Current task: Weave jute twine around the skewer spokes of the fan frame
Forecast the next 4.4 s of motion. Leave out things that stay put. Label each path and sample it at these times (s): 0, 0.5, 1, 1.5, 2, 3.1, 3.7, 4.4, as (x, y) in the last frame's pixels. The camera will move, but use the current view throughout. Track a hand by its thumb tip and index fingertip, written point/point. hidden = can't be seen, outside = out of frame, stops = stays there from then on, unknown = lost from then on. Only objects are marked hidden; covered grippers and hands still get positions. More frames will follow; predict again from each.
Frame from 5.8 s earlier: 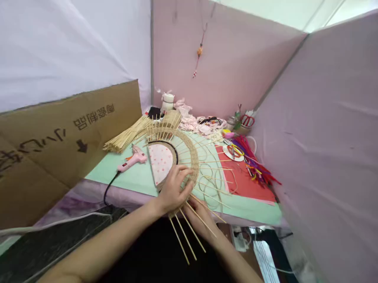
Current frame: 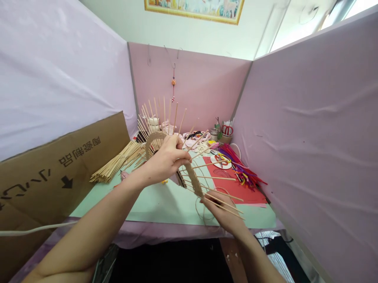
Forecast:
woven skewer fan frame: (171, 154) (171, 153) (171, 152) (171, 153) (169, 150) (170, 150) (169, 146) (169, 144)
left hand: (190, 159)/(190, 163) (189, 156)/(189, 160) (189, 152)/(190, 156) (189, 157)/(196, 149) (191, 162)/(195, 162) (190, 163)/(190, 169) (189, 160)/(191, 166) (194, 158)/(192, 161)

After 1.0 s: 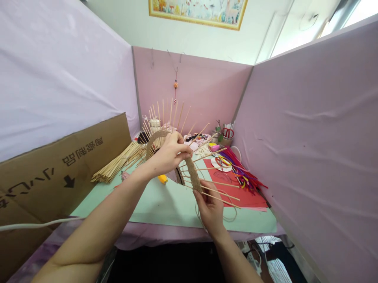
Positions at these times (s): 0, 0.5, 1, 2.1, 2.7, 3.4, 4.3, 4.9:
woven skewer fan frame: (172, 153) (173, 155) (171, 152) (171, 152) (170, 147) stops
loose jute twine: (204, 209) (203, 210) (202, 209) (211, 209) (211, 209) (205, 207) stops
left hand: (191, 154)/(191, 157) (190, 159)/(197, 151) (192, 163)/(196, 164) (191, 165)/(191, 171) (190, 162)/(192, 168) (195, 160)/(193, 163) (188, 159)/(194, 160) (196, 160)/(201, 149)
right hand: (196, 191)/(196, 181) (199, 190)/(198, 181) (199, 189)/(198, 182) (242, 191)/(240, 196) (231, 195)/(230, 200) (205, 195)/(205, 192) (204, 182)/(202, 177) (207, 174)/(205, 171)

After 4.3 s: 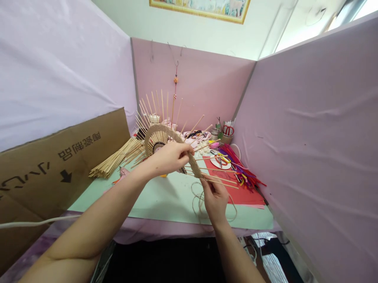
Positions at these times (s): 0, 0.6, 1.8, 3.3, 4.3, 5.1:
woven skewer fan frame: (168, 142) (171, 142) (169, 140) (171, 142) (173, 147) (173, 151)
loose jute twine: (200, 200) (202, 202) (204, 201) (208, 203) (203, 204) (204, 205)
left hand: (186, 156)/(193, 157) (194, 156)/(200, 145) (201, 152)/(198, 157) (201, 155)/(199, 160) (192, 165)/(196, 166) (190, 175)/(192, 173)
right hand: (203, 179)/(200, 174) (205, 171)/(203, 168) (203, 168)/(204, 161) (197, 183)/(198, 165) (203, 179)/(200, 174) (199, 191)/(199, 196)

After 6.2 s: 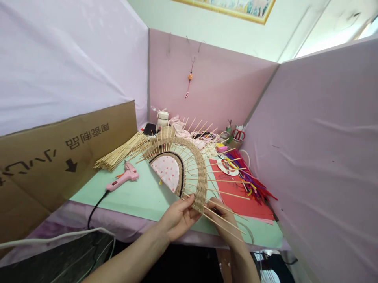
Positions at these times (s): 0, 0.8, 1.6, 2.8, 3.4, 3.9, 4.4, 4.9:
loose jute twine: (214, 204) (212, 197) (213, 204) (213, 215) (212, 213) (208, 216) (201, 222) (206, 223)
left hand: (195, 195)/(195, 196) (195, 204)/(194, 200) (195, 202)/(193, 200) (194, 201)/(192, 198) (192, 202)/(192, 198) (191, 202)/(190, 200) (150, 192)/(146, 192) (129, 179)/(125, 173)
right hand: (203, 207)/(205, 215) (205, 207)/(202, 197) (214, 215)/(215, 219) (242, 250)/(228, 231) (243, 259)/(224, 223) (242, 260)/(224, 239) (240, 256)/(225, 239) (244, 245)/(228, 229)

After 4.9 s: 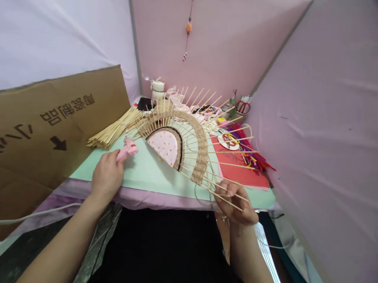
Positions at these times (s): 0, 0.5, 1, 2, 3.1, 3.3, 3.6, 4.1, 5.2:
pink hot glue gun: (127, 150) (117, 157) (177, 198) (176, 199) (179, 200) (178, 201) (138, 161) (125, 156) (125, 156)
loose jute twine: (207, 193) (205, 193) (218, 194) (218, 193) (217, 195) (216, 194) (204, 192) (206, 190) (204, 188)
left hand: (124, 155)/(121, 149) (121, 168)/(131, 173) (177, 211)/(181, 215) (176, 210)/(180, 211) (175, 212)/(181, 205) (176, 215)/(179, 210) (133, 177)/(134, 163) (154, 171)/(150, 164) (194, 166)/(194, 166)
right hand: (244, 210)/(229, 197) (248, 205)/(231, 193) (251, 203)/(234, 190) (248, 203)/(233, 191) (246, 203)/(232, 191) (247, 204)/(233, 192) (246, 203)/(232, 191) (246, 203)/(232, 192) (203, 185)/(204, 191)

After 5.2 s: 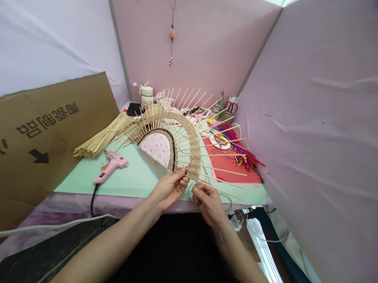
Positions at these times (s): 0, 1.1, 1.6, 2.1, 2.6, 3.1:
loose jute twine: (195, 191) (203, 183) stops
left hand: (185, 169)/(185, 170) (190, 179)/(188, 171) (191, 179)/(186, 178) (190, 180)/(184, 178) (189, 182)/(188, 178) (190, 184)/(188, 179)
right hand: (194, 188)/(196, 194) (205, 181)/(203, 180) (201, 181)/(200, 181) (204, 196)/(205, 187) (203, 196)/(205, 190) (203, 196)/(205, 191)

